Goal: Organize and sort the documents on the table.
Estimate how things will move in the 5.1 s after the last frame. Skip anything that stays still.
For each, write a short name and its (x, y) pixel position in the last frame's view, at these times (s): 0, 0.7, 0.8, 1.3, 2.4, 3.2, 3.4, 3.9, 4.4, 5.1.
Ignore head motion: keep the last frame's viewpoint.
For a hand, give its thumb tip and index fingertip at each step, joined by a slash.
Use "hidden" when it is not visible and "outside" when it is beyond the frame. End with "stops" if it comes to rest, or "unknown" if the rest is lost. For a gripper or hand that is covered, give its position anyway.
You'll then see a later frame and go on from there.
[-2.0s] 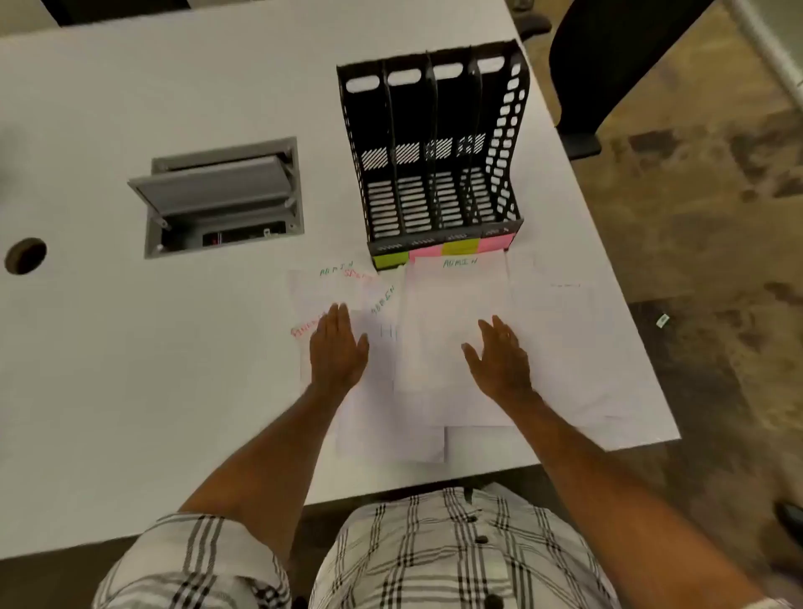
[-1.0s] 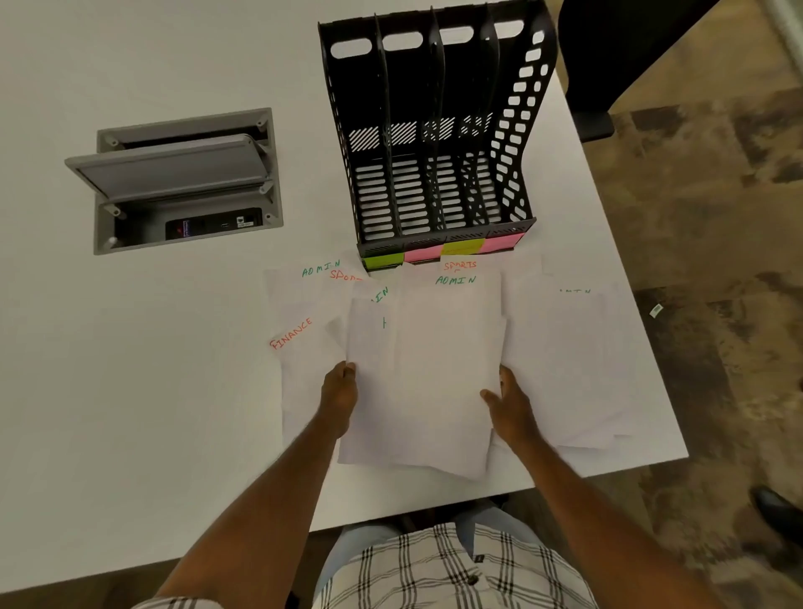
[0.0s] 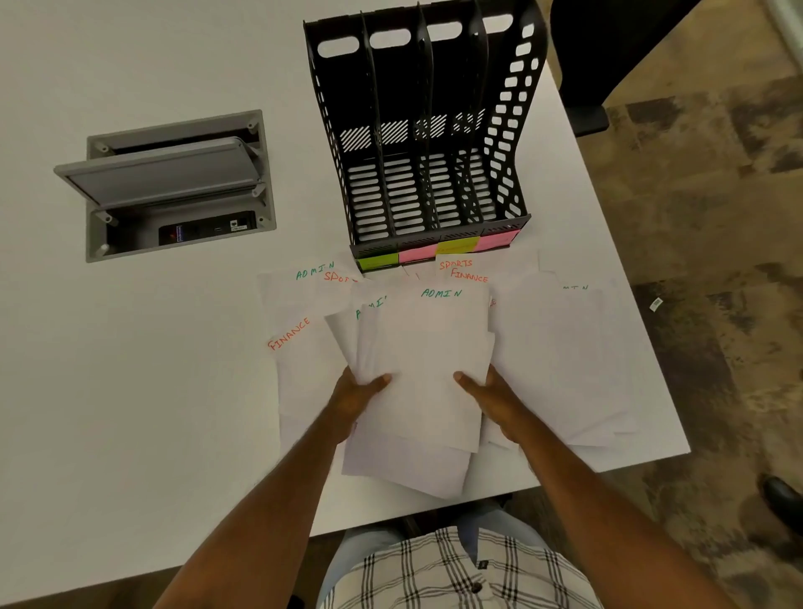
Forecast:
stack of labelled white papers: (418, 389) (413, 384) (409, 382) (401, 375) (401, 387) (415, 387) (411, 411) (380, 406) (409, 382) (419, 325)
sheet labelled FINANCE: hidden (535, 367) (535, 367) (535, 367) (505, 375) (493, 339) (462, 322) (450, 351) (404, 379) (419, 339)
sheet labelled FINANCE: (492, 279) (492, 279) (492, 279) (492, 279) (492, 279) (471, 241) (434, 215) (456, 203) (399, 285) (423, 217)
sheet labelled ADMIN: (429, 368) (406, 359) (409, 360) (403, 350) (400, 365) (410, 363) (395, 375) hidden hidden hidden
left hand: (388, 372)/(381, 366) (387, 377)/(380, 371) (380, 373)/(375, 371) (376, 367)/(377, 364) (373, 364)/(368, 364) (382, 370)/(375, 373) (384, 369)/(377, 371) (373, 375)/(372, 375) (379, 361)/(377, 365) (389, 322)/(375, 305)
right hand: (459, 372)/(462, 360) (459, 337)/(455, 331) (455, 343)/(456, 330) (456, 347)/(446, 351) (526, 358)/(564, 350) (529, 336)/(539, 326) (521, 323)/(540, 302) (505, 313)/(507, 294) (462, 380)/(461, 346) (450, 328)/(462, 310)

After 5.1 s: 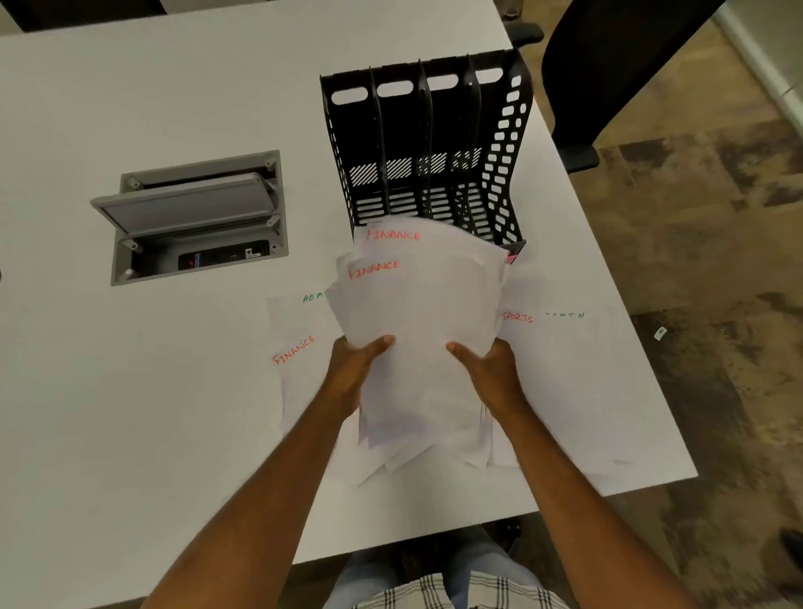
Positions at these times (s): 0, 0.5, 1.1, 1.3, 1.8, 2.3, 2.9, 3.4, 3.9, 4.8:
stack of labelled white papers: (420, 339) (439, 366) (370, 327) (352, 383) (354, 394) (379, 385) (376, 384) (354, 382) (337, 398) (311, 334)
sheet labelled FINANCE: (420, 352) (438, 372) (367, 339) (349, 388) (349, 397) (375, 384) (377, 382) (349, 383) (330, 400) hidden
left hand: (393, 337)/(379, 321) (396, 376)/(393, 350) (340, 362)/(332, 355) (320, 398)/(311, 399) (317, 399)/(294, 391) (337, 384)/(333, 376) (317, 387)/(319, 400) (310, 400)/(299, 404) (311, 396)/(310, 390) (287, 377)/(271, 349)
right hand: (450, 343)/(462, 327) (454, 368)/(464, 362) (412, 340)/(423, 320) (396, 366)/(398, 346) (389, 390)/(403, 375) (425, 380)/(442, 369) (418, 386)/(429, 371) (397, 394)/(401, 358) (387, 399)/(391, 369) (344, 379)/(363, 377)

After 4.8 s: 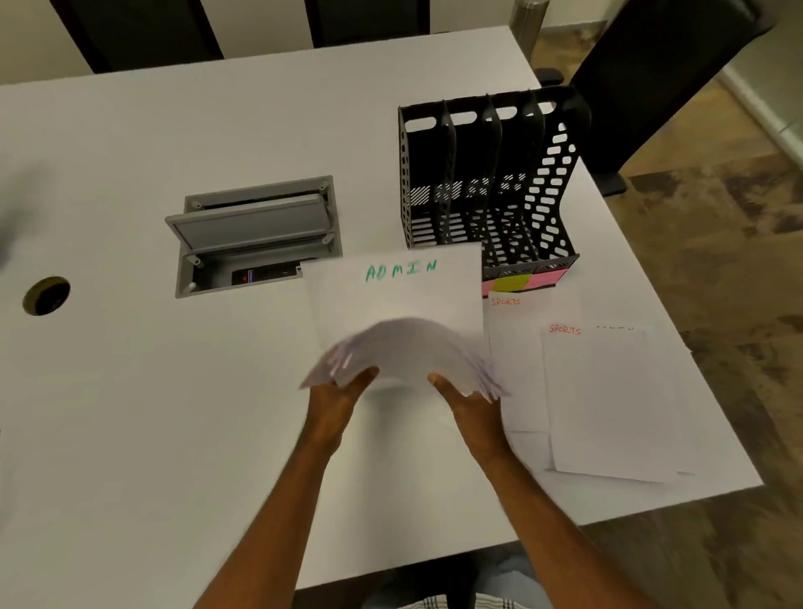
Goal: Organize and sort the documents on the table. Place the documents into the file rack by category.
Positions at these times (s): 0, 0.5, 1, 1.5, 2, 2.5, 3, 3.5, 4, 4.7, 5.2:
stack of labelled white papers: (401, 333) (406, 359) (410, 380) (399, 371) (515, 329) (566, 389) (532, 387) (525, 393) (512, 395) (525, 393) (535, 395)
sheet labelled SPORTS: (605, 402) (605, 402) (605, 402) (605, 402) (605, 402) (605, 402) (605, 402) (589, 402) (560, 302) (508, 408) (518, 409)
sheet labelled FINANCE: hidden hidden hidden (399, 381) (514, 351) (566, 401) (534, 398) (527, 402) (509, 402) hidden hidden

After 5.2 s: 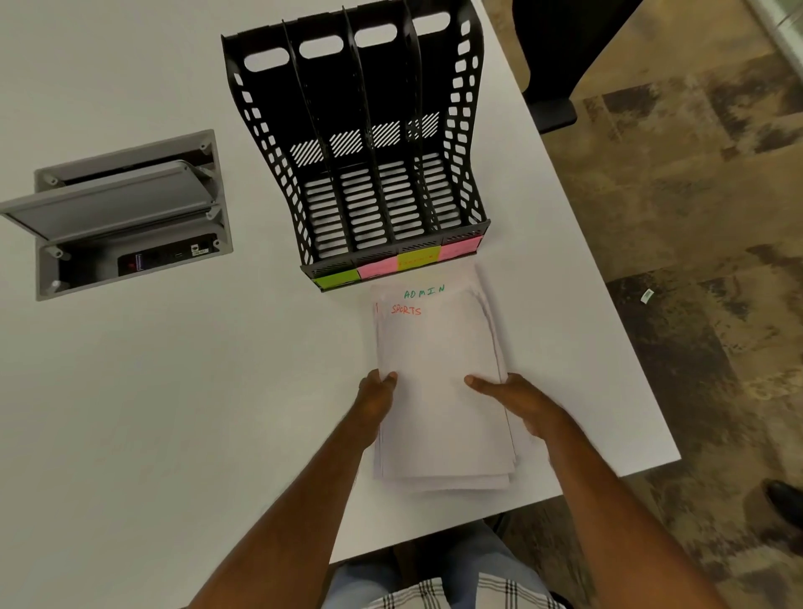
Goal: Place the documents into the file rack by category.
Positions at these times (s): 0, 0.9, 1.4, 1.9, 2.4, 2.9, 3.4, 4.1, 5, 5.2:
stack of labelled white papers: (442, 387) (425, 388) (409, 326) (425, 349) (415, 340) (425, 426) (428, 424) (406, 396) (346, 416) (327, 417)
sheet labelled SPORTS: (442, 389) (426, 386) (413, 326) (427, 349) (420, 341) (435, 412) (488, 371) (558, 363) stops
sheet labelled ADMIN: hidden hidden hidden hidden hidden hidden (417, 407) (410, 394) (368, 391) (379, 376)
left hand: (391, 370)/(383, 373) (388, 400)/(385, 387) (381, 341)/(364, 312) (376, 368)/(356, 339) (375, 360)/(365, 370) (381, 441)/(384, 425) (395, 450)/(390, 441) (370, 430)/(365, 424) (311, 449)/(312, 438) (289, 456)/(290, 445)
right hand: (467, 379)/(473, 381) (459, 424)/(459, 407) (469, 363)/(464, 339) (451, 366)/(457, 342) (466, 355)/(477, 348) (471, 412)/(482, 402) (556, 395)/(556, 381) (520, 411)/(534, 370) (415, 408)/(415, 424) (439, 403)/(442, 398)

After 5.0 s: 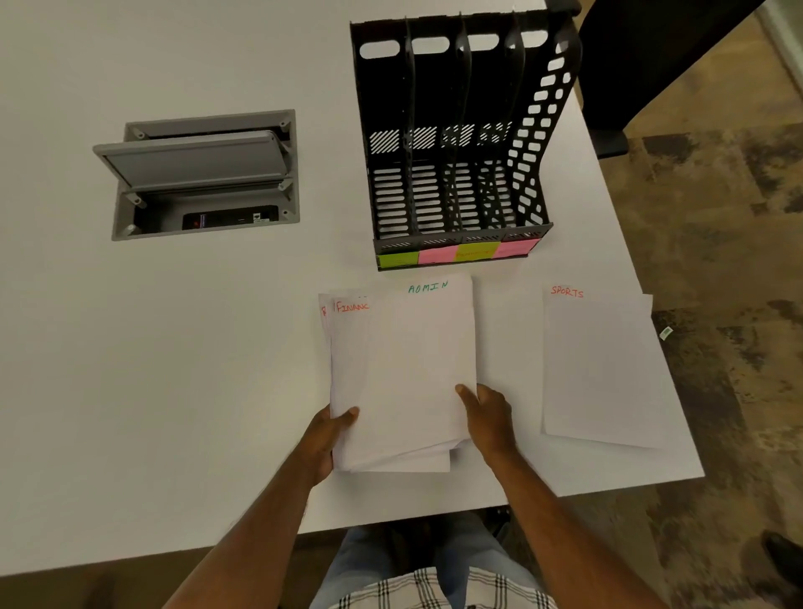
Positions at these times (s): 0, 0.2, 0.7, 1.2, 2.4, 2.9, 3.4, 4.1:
stack of labelled white papers: (391, 387) (373, 385) (342, 388) (333, 388) (262, 373) (265, 373) (287, 380) (234, 388)
sheet labelled ADMIN: (420, 364) (430, 353) (475, 363) (478, 367) (488, 364) stops
sheet labelled FINANCE: (358, 377) (360, 382) (344, 384) (334, 386) (380, 353) (370, 368) (371, 336) hidden
sheet labelled FINANCE: hidden hidden hidden hidden (254, 370) (259, 371) (282, 374) (330, 360)
left hand: (357, 411)/(356, 403) (335, 415)/(335, 406) (297, 421)/(299, 414) (289, 422)/(293, 415) (221, 416)/(230, 406) (220, 420)/(232, 410) (248, 420)/(256, 408) (197, 425)/(207, 415)
right hand: (461, 387)/(458, 403) (484, 386)/(485, 383) (503, 402)/(535, 373) (506, 396)/(529, 376) (408, 398)/(421, 377) (381, 404)/(408, 367) (334, 387)/(355, 383) (381, 378)/(395, 364)

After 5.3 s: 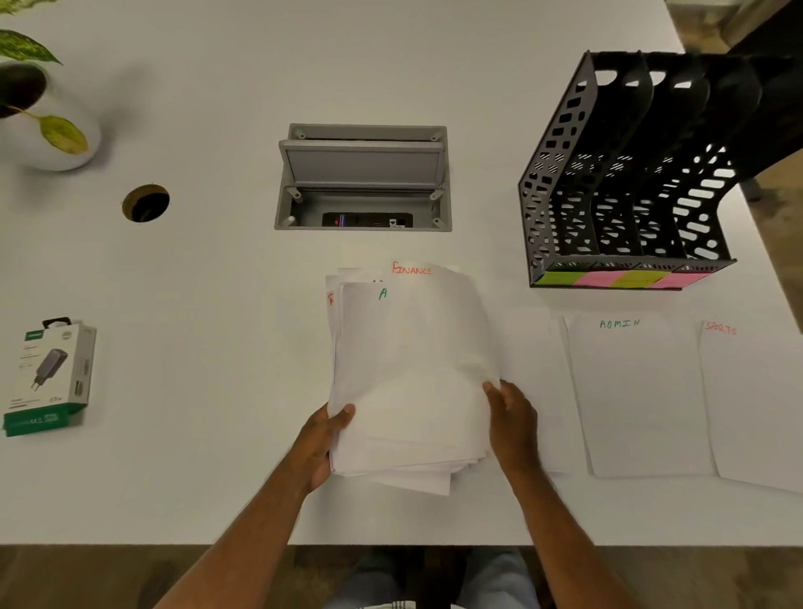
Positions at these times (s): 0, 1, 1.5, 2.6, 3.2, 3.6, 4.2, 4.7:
stack of labelled white papers: (395, 387) (429, 380) (462, 379) (506, 374) (417, 382) (331, 347) (360, 366) (392, 379)
sheet labelled FINANCE: (437, 352) (546, 371) stops
sheet labelled ADMIN: (370, 377) (431, 374) (543, 359) (632, 382) stops
sheet labelled HR: hidden hidden (453, 368) (510, 372) (454, 373) (448, 369) (431, 334) hidden
left hand: (354, 408)/(359, 400) (381, 404)/(386, 398) (434, 400)/(435, 393) (455, 399)/(457, 392) (374, 405)/(378, 398) (303, 402)/(316, 395) (320, 407)/(329, 399) (350, 413)/(355, 403)
right hand: (491, 384)/(484, 393) (469, 401)/(498, 386) (615, 388)/(609, 389) (687, 411)/(702, 407) (503, 377)/(523, 397) (470, 381)/(479, 389) (424, 398)/(442, 373) (441, 397)/(461, 387)

